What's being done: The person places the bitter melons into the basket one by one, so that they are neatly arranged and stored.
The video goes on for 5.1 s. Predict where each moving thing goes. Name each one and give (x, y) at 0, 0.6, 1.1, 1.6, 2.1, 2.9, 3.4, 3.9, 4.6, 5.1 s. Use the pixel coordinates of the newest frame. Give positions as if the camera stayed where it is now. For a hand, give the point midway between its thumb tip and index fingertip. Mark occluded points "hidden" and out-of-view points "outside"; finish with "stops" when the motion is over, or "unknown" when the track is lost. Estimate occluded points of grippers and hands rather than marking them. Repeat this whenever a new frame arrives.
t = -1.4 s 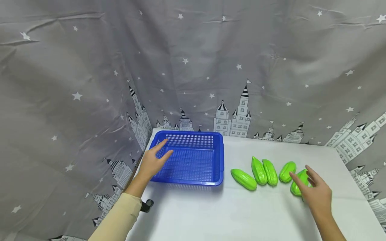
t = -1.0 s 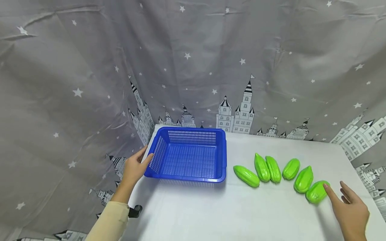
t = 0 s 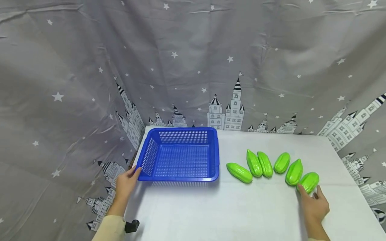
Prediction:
green bitter melon: (309, 182) (308, 182) (308, 182) (310, 181) (323, 158) (256, 135) (195, 135) (175, 144) (166, 155) (159, 165)
left hand: (131, 167) (131, 166) (131, 167) (131, 167) (131, 166) (131, 167) (131, 167) (132, 169) (135, 177) (135, 177)
right hand: (303, 184) (303, 184) (302, 183) (303, 181) (314, 161) (249, 137) (190, 138) (168, 147) (160, 157) (158, 162)

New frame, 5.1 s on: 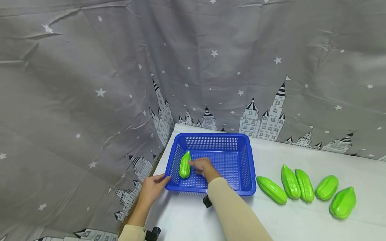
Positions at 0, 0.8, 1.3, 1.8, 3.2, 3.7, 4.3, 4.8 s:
right hand: (184, 162) (194, 147) (219, 137) (261, 134) (344, 200) (335, 200) stops

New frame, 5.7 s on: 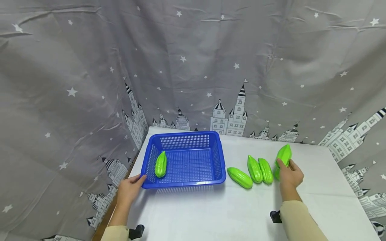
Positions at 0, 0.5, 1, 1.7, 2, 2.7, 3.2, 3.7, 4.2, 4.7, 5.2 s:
green bitter melon: (283, 157) (253, 141) (214, 137) (182, 155) (176, 160) (172, 163) stops
right hand: (277, 160) (247, 143) (209, 141) (176, 157) (170, 161) (169, 165) (174, 155) (187, 142) (239, 137) (267, 140) (279, 155)

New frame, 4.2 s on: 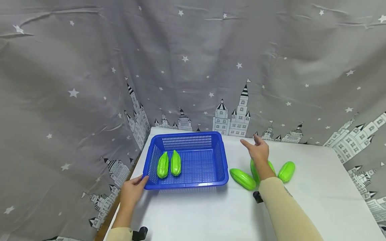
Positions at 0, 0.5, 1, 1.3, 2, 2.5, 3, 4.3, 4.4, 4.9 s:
green bitter melon: (286, 172) (286, 172) (286, 172) (288, 171) (287, 172) (290, 165) (281, 155) (209, 142) (204, 144) (188, 157)
right hand: (241, 137) (271, 141) (282, 156) (281, 169) (279, 175) (282, 167) (274, 158) (204, 147) (198, 149) (182, 160)

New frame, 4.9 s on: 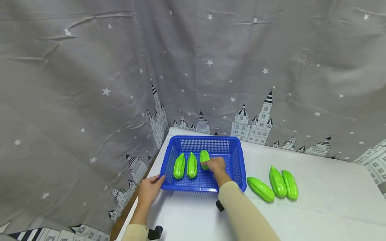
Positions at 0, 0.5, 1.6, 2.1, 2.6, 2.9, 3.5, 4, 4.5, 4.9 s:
green bitter melon: (290, 185) (290, 185) (290, 185) (290, 185) (290, 185) (290, 185) (290, 185) (290, 185) (292, 184) (296, 177)
right hand: (199, 162) (193, 166) (199, 157) (220, 145) (252, 147) (276, 152) (291, 164) (287, 184) (286, 185) (291, 178)

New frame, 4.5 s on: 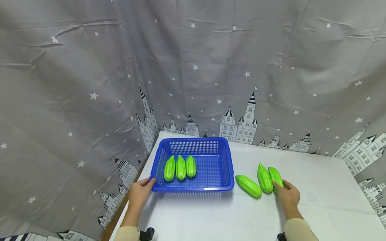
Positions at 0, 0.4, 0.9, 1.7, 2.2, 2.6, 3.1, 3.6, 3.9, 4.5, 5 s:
green bitter melon: (276, 179) (280, 172) (277, 163) (231, 146) (204, 160) (201, 166) stops
right hand: (272, 181) (276, 174) (273, 165) (226, 148) (200, 160) (196, 163) (197, 158) (202, 152) (213, 147) (262, 153) (270, 166)

